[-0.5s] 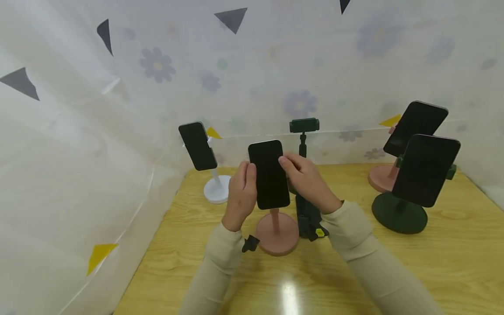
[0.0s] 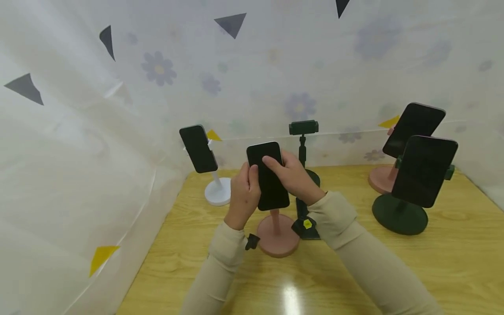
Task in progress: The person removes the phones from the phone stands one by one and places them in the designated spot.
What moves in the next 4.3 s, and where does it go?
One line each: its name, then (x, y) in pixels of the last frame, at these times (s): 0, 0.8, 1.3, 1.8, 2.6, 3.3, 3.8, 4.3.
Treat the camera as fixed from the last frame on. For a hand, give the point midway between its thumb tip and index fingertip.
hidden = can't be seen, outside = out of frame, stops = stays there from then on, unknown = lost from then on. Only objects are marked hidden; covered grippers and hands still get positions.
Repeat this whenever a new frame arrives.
left hand: (260, 169) (256, 168) (255, 168) (254, 166) (251, 163) (258, 169) (258, 172) unknown

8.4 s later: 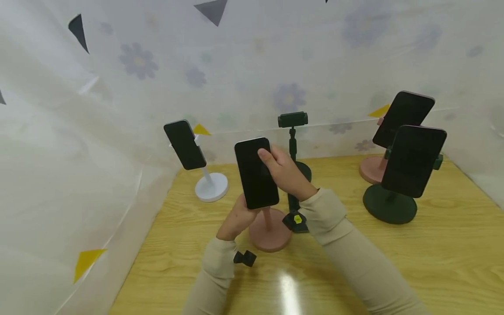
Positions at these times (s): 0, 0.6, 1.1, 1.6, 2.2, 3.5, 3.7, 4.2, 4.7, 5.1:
black phone with silver edge: (257, 173) (269, 171) (308, 180) (321, 196) (317, 213) (318, 228) (317, 228) (324, 224) (317, 234) (291, 231)
pink phone stand: (267, 215) (267, 214) (265, 204) (261, 199) (256, 180) (247, 159) (248, 157) stops
left hand: (271, 197) (278, 189) (274, 202) (268, 202) (262, 181) (255, 162) (255, 160) (255, 158) (252, 158) (242, 165)
right hand: (258, 154) (269, 146) (309, 156) (318, 175) (311, 193) (311, 208) (313, 205) (324, 202) (317, 214) (292, 214)

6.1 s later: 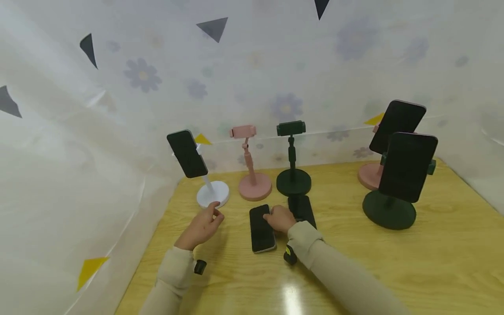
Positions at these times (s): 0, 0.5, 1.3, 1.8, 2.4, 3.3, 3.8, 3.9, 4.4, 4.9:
black phone with silver edge: (262, 228) (256, 219) (259, 218) stops
left hand: (225, 208) (226, 216) (215, 213) (206, 193) (205, 189) (210, 171) (205, 168) (206, 169) stops
right hand: (270, 219) (266, 213) (273, 202) (261, 220) (278, 229) (308, 237) (310, 242) (308, 241) (305, 241) (310, 244)

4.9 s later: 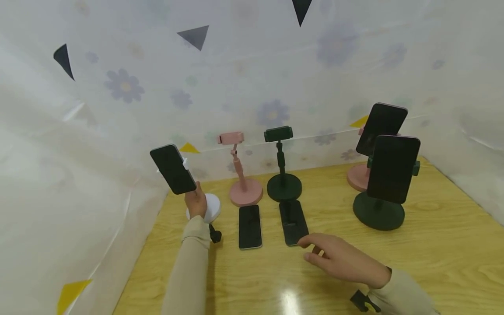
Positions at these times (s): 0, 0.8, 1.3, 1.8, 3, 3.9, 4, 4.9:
black phone with blue edge: (173, 169) hidden hidden (263, 201) (284, 237) (284, 230) (283, 230) (281, 233)
white phone stand: (198, 195) hidden hidden (272, 244) (292, 275) (292, 278) (291, 278) (287, 280)
right hand: (301, 250) (310, 246) (310, 246) (305, 219) (282, 217) (287, 201) (285, 201) (280, 204)

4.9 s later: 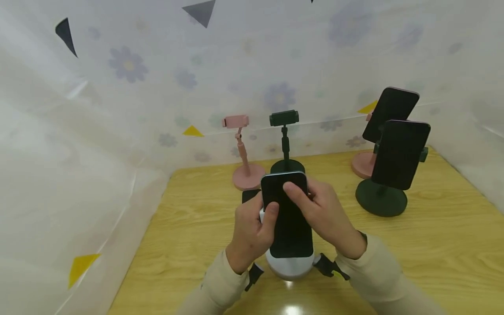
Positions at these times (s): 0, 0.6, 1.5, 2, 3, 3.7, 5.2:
left hand: (281, 201) (275, 203) (275, 196) (274, 196) (272, 198) (271, 198) (265, 196)

